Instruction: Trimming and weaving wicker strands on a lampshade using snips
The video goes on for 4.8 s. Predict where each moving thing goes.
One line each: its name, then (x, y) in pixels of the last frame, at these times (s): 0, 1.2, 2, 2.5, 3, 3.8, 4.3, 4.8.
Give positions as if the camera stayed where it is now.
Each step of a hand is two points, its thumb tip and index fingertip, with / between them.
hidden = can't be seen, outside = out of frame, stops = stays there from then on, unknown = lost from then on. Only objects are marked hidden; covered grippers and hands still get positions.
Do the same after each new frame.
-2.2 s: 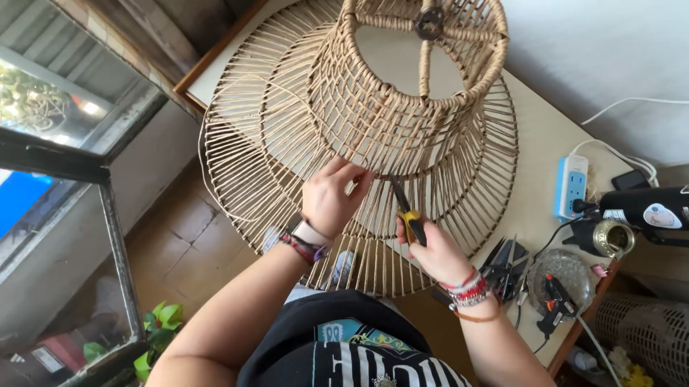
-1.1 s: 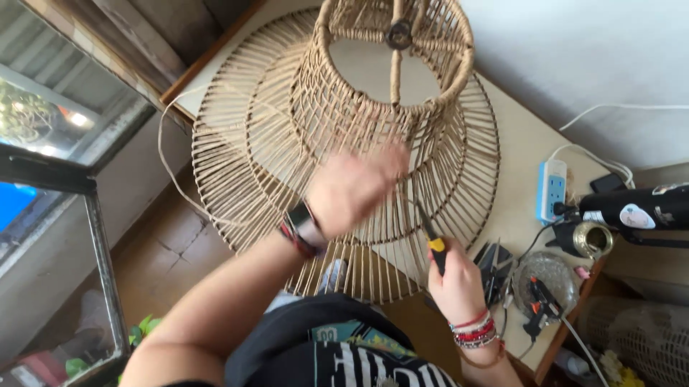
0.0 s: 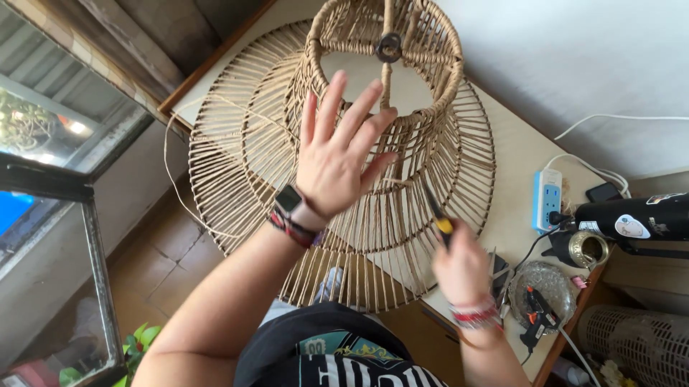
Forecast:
woven wicker lampshade: (350, 145) (312, 116) (333, 132) (333, 132) (333, 132) (336, 138) stops
yellow and black pliers: (442, 221) (372, 247) (340, 220) (341, 218) (348, 216) (410, 244) (296, 241) (261, 158)
long loose wicker strand: (278, 125) (272, 49) (280, 62) (277, 65) (277, 64) (279, 64) (262, 51) (286, 73)
left hand: (399, 143)/(392, 108) (332, 96)/(328, 79) (313, 171)/(304, 176) (311, 170)/(303, 173) (317, 175)/(306, 176) (327, 123)/(346, 98) (300, 243)/(316, 230) (287, 171)/(292, 157)
right hand: (443, 237)/(448, 225) (365, 258)/(365, 240) (340, 254)/(325, 231) (342, 253)/(325, 225) (352, 248)/(337, 225) (406, 252)/(416, 254) (295, 253)/(305, 220) (335, 186)/(350, 188)

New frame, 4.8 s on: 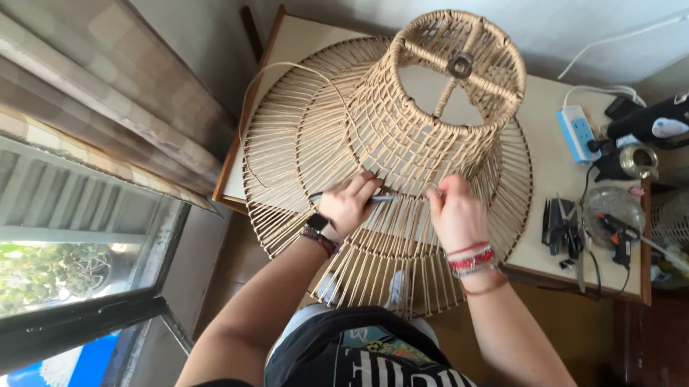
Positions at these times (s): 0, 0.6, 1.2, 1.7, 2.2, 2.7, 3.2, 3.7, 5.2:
yellow and black pliers: (350, 198) (356, 190) (357, 190) (359, 189) (357, 190) (355, 191) (291, 144) (299, 155) (324, 162)
long loose wicker strand: (349, 116) (345, 108) (353, 133) (370, 153) (396, 172) (436, 184) (420, 181) (435, 193) (429, 190)
left hand: (376, 200)/(379, 186) (382, 189)/(374, 187) (382, 187)/(372, 187) (383, 188)/(374, 186) (382, 190)/(373, 186) (377, 188)/(373, 183) (296, 113)/(309, 109) (331, 149)/(348, 123) (331, 148)/(350, 127)
right hand: (425, 195)/(440, 191) (465, 190)/(498, 180) (480, 207)/(506, 206) (425, 193)/(443, 191) (433, 189)/(447, 193) (506, 208)/(519, 218) (426, 189)/(437, 194) (468, 202)/(469, 213) (436, 188)/(445, 204)

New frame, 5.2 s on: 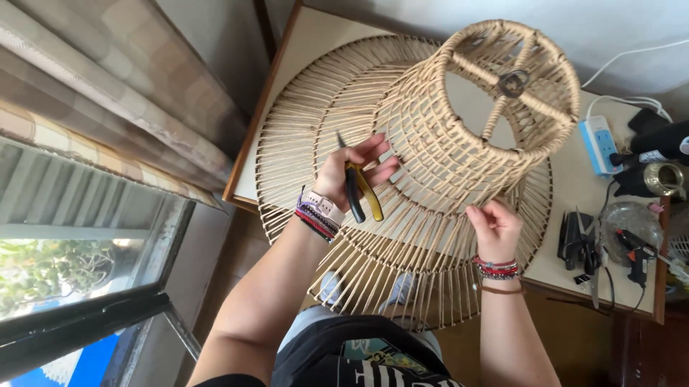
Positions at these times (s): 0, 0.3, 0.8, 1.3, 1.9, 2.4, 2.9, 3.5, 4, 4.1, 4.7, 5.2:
yellow and black pliers: (354, 175) (361, 169) (364, 178) (405, 222) (375, 227) (379, 231) (406, 231) (357, 189) (345, 123) (343, 123) (334, 214) (275, 208)
long loose wicker strand: (465, 211) (472, 208) (476, 210) (473, 205) (473, 201) (474, 201) (484, 201) (481, 197) (437, 213) (455, 220) (476, 257) (412, 260)
left hand: (363, 162)/(382, 139) (371, 160)/(389, 135) (373, 165)/(389, 139) (412, 212)/(417, 177) (383, 215)/(391, 183) (396, 223)/(409, 188) (416, 226)/(423, 184) (369, 188)/(364, 152) (360, 122)/(367, 97) (358, 121)/(362, 100) (362, 221)/(355, 212) (300, 211)/(285, 213)
right hand: (468, 206)/(476, 223) (474, 207)/(483, 224) (477, 207)/(490, 224) (474, 200)/(498, 225) (470, 199)/(488, 217) (484, 198)/(480, 201) (491, 196)/(485, 206) (489, 207)/(491, 202) (445, 234)/(438, 226) (472, 237)/(463, 233) (510, 276)/(505, 272) (456, 279)/(460, 279)

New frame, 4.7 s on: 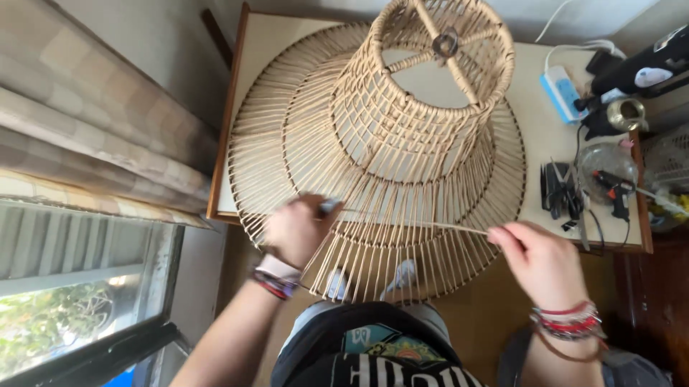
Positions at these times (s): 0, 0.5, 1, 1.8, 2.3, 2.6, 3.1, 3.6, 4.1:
yellow and black pliers: (310, 213) (249, 219) (318, 225) (347, 243) (419, 226) (397, 210) (435, 220) (422, 217) (431, 203)
long loose wicker strand: (452, 227) (391, 242) (364, 219) (364, 220) (273, 250) (265, 242) (253, 244) (248, 233) (248, 232)
left hand: (338, 214)/(330, 207) (274, 216)/(260, 221) (311, 224)/(314, 226) (363, 206)/(376, 208) (355, 173)/(357, 171) (363, 164)/(362, 164) (375, 165)/(368, 159) (385, 173)/(376, 177) (392, 170)/(378, 170)
right hand: (486, 238)/(482, 236) (436, 252)/(441, 251) (411, 234)/(417, 232) (367, 287)/(369, 241) (416, 262)/(401, 255) (403, 246)/(384, 228) (441, 248)/(439, 230) (430, 244)/(415, 236) (439, 229)/(436, 217)

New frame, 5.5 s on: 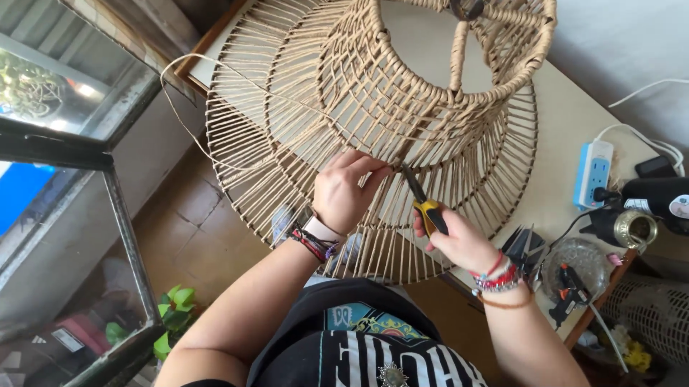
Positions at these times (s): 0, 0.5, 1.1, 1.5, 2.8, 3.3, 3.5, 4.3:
yellow and black pliers: (424, 204) (419, 197) (464, 217) (419, 209) (358, 190) (380, 213) (372, 201) (431, 273)
long loose wicker strand: (269, 91) (278, 96) (278, 84) (293, 35) (319, 37) (314, 28) (317, 40) (315, 49)
left hand: (387, 169)/(382, 169) (388, 167)/(377, 169) (487, 116)/(464, 102) (448, 82)/(430, 73) (341, 145)/(332, 148) (350, 161)/(347, 161) (352, 158)/(345, 161) (342, 178)/(352, 144)
right hand: (433, 235)/(416, 219) (432, 224)/(410, 209) (465, 237)/(459, 229) (426, 225)/(423, 212) (359, 225)/(349, 211) (375, 243)/(369, 220) (369, 236)/(355, 212) (409, 281)/(424, 266)

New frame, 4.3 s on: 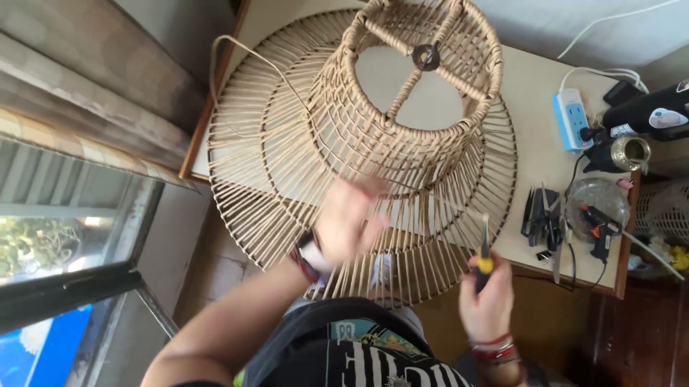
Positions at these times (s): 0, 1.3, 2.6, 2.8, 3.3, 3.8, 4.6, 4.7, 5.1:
yellow and black pliers: (484, 261) (321, 192) (320, 194) (319, 195) (261, 108) (254, 130) (290, 174) (292, 177) (287, 149)
long loose wicker strand: (306, 112) (328, 149) (404, 190) (409, 193) (388, 191) (414, 194) (427, 199) (417, 196) (419, 190)
left hand: (391, 214)/(387, 183) (338, 192)/(342, 181) (337, 192)/(337, 184) (335, 189)/(338, 181) (276, 113)/(289, 78) (272, 128)/(290, 99) (295, 178)/(318, 159) (300, 179)/(313, 157) (294, 148)/(313, 114)
right hand: (468, 276)/(475, 258) (422, 208)/(439, 206) (432, 218)/(446, 218) (435, 210)/(444, 219) (393, 190)/(401, 195) (427, 195)/(426, 202) (462, 235)/(465, 238) (433, 221)/(439, 216) (422, 187)/(418, 190)

